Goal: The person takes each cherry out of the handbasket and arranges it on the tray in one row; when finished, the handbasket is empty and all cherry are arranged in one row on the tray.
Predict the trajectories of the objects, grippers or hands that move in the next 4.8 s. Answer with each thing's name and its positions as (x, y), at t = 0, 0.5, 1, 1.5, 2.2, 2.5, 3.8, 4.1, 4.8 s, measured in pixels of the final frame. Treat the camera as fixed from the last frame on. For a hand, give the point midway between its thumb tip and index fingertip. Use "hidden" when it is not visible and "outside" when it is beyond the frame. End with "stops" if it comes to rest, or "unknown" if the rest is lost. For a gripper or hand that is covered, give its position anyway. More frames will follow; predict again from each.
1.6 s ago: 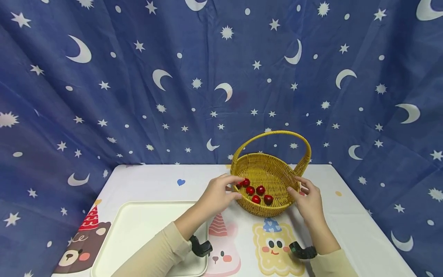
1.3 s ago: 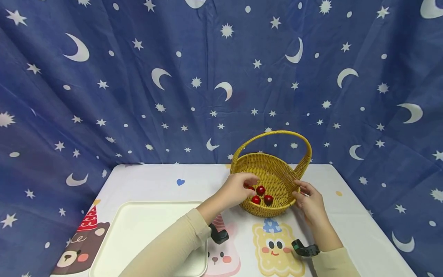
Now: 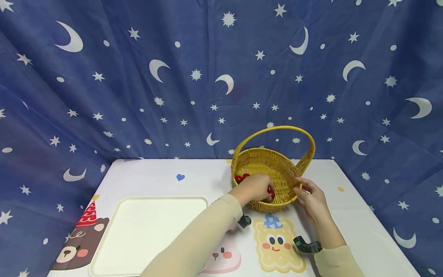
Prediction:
dark red cherry: (271, 192) (269, 178) (222, 185) (198, 210) stops
red cherry: (261, 186) (261, 186) (261, 186) (261, 186) (261, 186) (261, 186) (262, 185) (265, 190) (268, 195)
left hand: (271, 197) (271, 179) (225, 187) (201, 212) (202, 212) (211, 202) (263, 185) (264, 190) (269, 199)

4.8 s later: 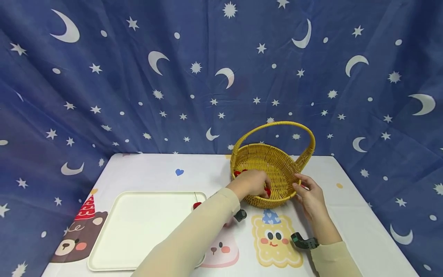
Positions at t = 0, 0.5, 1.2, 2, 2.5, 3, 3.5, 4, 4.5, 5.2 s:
red cherry: (267, 191) (270, 185) (235, 189) (184, 203) (184, 206) stops
red cherry: (256, 191) (256, 191) (256, 191) (256, 191) (256, 191) (256, 191) (256, 191) (256, 191) (260, 188) (261, 178)
left hand: (268, 195) (270, 187) (236, 190) (185, 206) (186, 208) (201, 192) (252, 183) (258, 185) (261, 187) (266, 181)

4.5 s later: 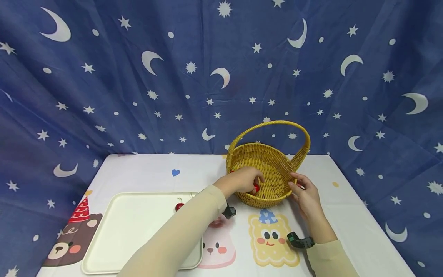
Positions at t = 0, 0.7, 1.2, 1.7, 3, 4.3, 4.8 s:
red cherry: (256, 188) (257, 178) (213, 178) (168, 196) (165, 208) stops
left hand: (258, 187) (263, 180) (217, 179) (172, 196) (169, 207) (252, 178) (251, 180)

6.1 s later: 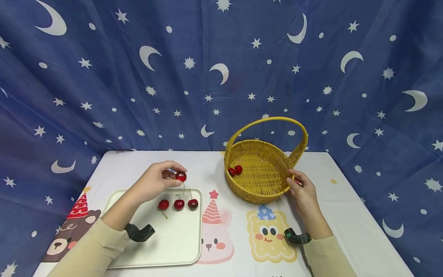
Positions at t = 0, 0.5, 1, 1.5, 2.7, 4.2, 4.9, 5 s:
red cherry: (181, 176) (148, 202) stops
red cherry: (238, 169) (238, 169) (238, 169) (238, 169) hidden (260, 186) (262, 174) (262, 176)
left hand: (184, 178) (152, 204) (151, 205) (151, 197) (256, 172) (261, 189) (265, 176) (265, 177)

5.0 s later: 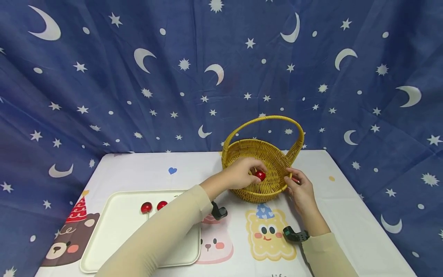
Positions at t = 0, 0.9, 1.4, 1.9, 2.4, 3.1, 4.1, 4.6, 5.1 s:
red cherry: (260, 175) (162, 189) (132, 205) stops
red cherry: (230, 178) (230, 178) (230, 178) (230, 178) (230, 178) (230, 178) (242, 177) (245, 177) (245, 171)
left hand: (263, 176) (167, 190) (138, 205) (136, 207) (136, 199) (219, 182) (246, 179) (252, 178) (251, 175)

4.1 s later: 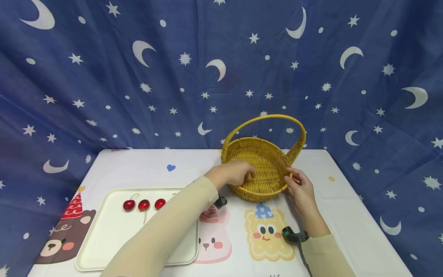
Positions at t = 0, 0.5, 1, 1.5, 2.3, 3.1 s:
red cherry: (244, 180) (247, 178) (250, 173) (218, 169) (126, 188) (115, 206)
left hand: (246, 178) (252, 177) (251, 174) (222, 172) (131, 190) (118, 205)

